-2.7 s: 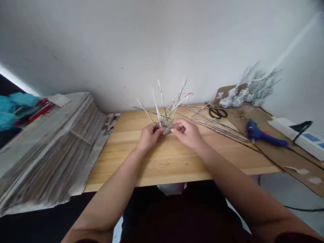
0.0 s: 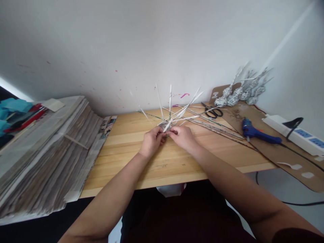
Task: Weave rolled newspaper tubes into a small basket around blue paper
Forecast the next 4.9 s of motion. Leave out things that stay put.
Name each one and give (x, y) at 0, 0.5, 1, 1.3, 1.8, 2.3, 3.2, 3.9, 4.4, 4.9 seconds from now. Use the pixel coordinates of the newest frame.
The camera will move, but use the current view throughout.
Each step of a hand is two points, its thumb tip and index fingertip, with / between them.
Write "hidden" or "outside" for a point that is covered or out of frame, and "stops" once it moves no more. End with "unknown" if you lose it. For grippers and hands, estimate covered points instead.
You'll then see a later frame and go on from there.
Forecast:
left hand: (165, 133)/(164, 134) (164, 129)/(159, 131) (165, 132)/(162, 133) (158, 128)/(149, 123) (164, 133)/(166, 130) (160, 129)/(159, 129) (167, 137)/(163, 131) (166, 135)/(164, 132) (164, 135)/(166, 131) (165, 135)/(168, 132)
right hand: (167, 132)/(170, 137) (166, 133)/(166, 135) (167, 136)/(166, 136) (167, 135)/(165, 135) (170, 136)/(164, 131) (171, 129)/(170, 125) (169, 126)/(170, 128) (171, 125)/(172, 126) (171, 125)/(173, 124) (171, 126)/(169, 122)

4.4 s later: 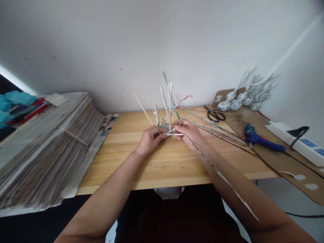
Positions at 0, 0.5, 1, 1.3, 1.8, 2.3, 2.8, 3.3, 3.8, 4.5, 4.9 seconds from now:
right hand: (173, 126)/(174, 126) (172, 127)/(171, 123) (172, 127)/(170, 126) (174, 123)/(173, 123) (179, 116)/(187, 104) (176, 124)/(174, 120) (176, 129)/(172, 128) (172, 133)/(170, 129) (172, 130)/(168, 130) (167, 133)/(169, 136) (172, 122)/(168, 122)

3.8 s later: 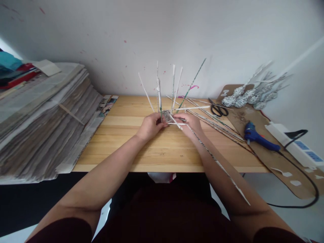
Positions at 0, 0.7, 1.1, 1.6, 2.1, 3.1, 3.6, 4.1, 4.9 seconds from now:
right hand: (174, 119)/(170, 118) (169, 121)/(171, 124) (176, 110)/(171, 109) (178, 115)/(178, 109) (176, 117)/(179, 106) (170, 121)/(168, 123) (170, 123)/(171, 126) (171, 126)/(170, 125) (184, 117)/(182, 112)

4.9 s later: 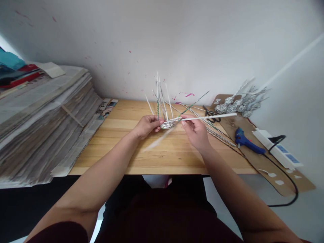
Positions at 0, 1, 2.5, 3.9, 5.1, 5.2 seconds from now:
right hand: (183, 121)/(181, 117) (177, 108)/(179, 114) (173, 121)/(170, 122) (169, 125)/(170, 126) (166, 123)/(167, 125) (166, 123)/(167, 125)

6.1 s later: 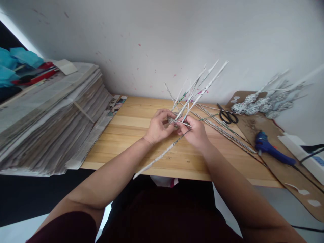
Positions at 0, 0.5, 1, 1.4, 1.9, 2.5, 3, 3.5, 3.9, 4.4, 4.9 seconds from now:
left hand: (173, 124)/(175, 118) (172, 125)/(173, 119) (171, 125)/(172, 120) (173, 125)/(175, 121) (171, 121)/(169, 120) (180, 131)/(173, 127) (178, 128)/(169, 127) (176, 126)/(169, 125) (177, 127)/(171, 127) (178, 128)/(171, 126) (174, 120)/(169, 122)
right hand: (174, 122)/(176, 124) (173, 124)/(172, 125) (175, 125)/(172, 124) (174, 125)/(174, 127) (175, 126)/(173, 130) (175, 128)/(172, 122) (180, 123)/(181, 122) (180, 125)/(179, 124) (180, 128)/(176, 129) (175, 128)/(177, 128) (175, 127)/(178, 130)

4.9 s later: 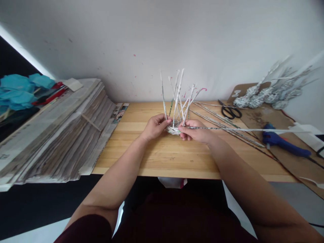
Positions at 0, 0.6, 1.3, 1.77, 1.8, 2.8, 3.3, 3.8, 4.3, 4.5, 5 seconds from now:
left hand: (173, 121)/(170, 124) (169, 115)/(165, 111) (176, 124)/(172, 128) (181, 133)/(174, 127) (181, 133)/(174, 127) (177, 124)/(173, 124) (178, 127)/(177, 123) (180, 127)/(176, 127) (180, 124)/(175, 126) (177, 121)/(172, 123) (179, 124)/(175, 124)
right hand: (176, 128)/(179, 130) (176, 128)/(180, 130) (176, 128)/(178, 131) (176, 128)/(178, 132) (176, 128)/(178, 131) (181, 124)/(179, 122) (182, 123)/(181, 123) (179, 122)/(179, 121) (178, 125)/(181, 126) (178, 122)/(174, 120) (180, 122)/(179, 119)

